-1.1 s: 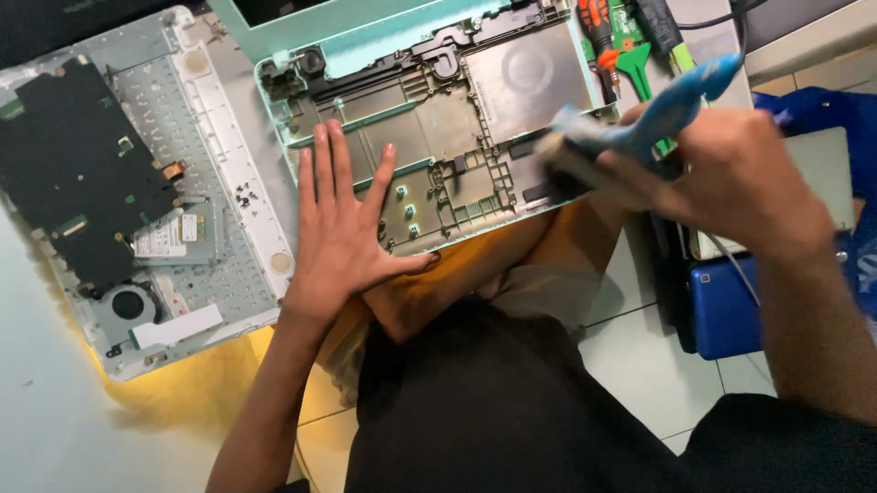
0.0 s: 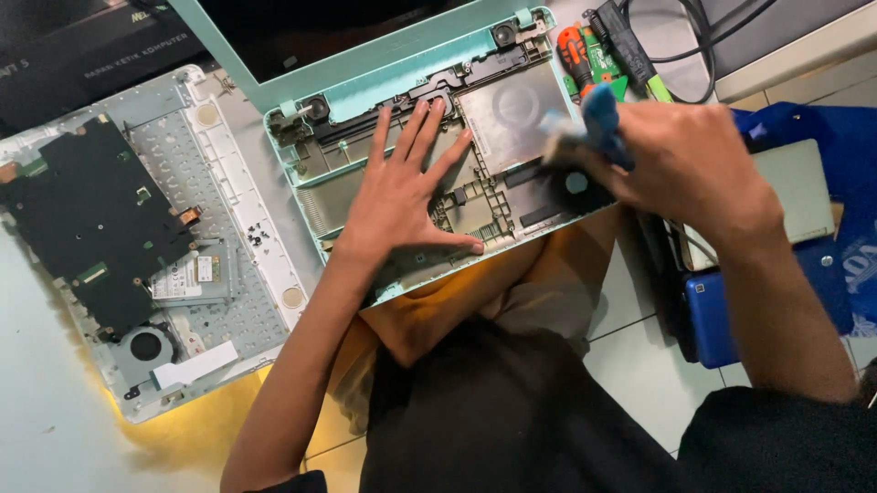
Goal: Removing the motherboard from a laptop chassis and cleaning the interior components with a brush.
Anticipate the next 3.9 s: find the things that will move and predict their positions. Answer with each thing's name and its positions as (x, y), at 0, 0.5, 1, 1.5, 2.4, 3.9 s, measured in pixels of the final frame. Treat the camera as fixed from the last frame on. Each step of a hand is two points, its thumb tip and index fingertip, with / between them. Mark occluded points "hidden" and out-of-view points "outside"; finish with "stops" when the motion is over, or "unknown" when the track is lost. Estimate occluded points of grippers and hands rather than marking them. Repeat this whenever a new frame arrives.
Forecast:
blue-handled cleaning brush: (589, 134) (530, 47) (444, 30) (330, 86) (353, 50) (475, 12)
left hand: (483, 253)/(473, 126) (481, 255)/(471, 128) (479, 262)/(464, 133) (480, 256)/(457, 136) (480, 258)/(463, 131) (481, 258)/(465, 131)
right hand: (581, 158)/(604, 136) (524, 47)/(538, 24) (470, 53)/(465, 15) (348, 101)/(336, 77) (349, 72)/(336, 46) (503, 25)/(508, 9)

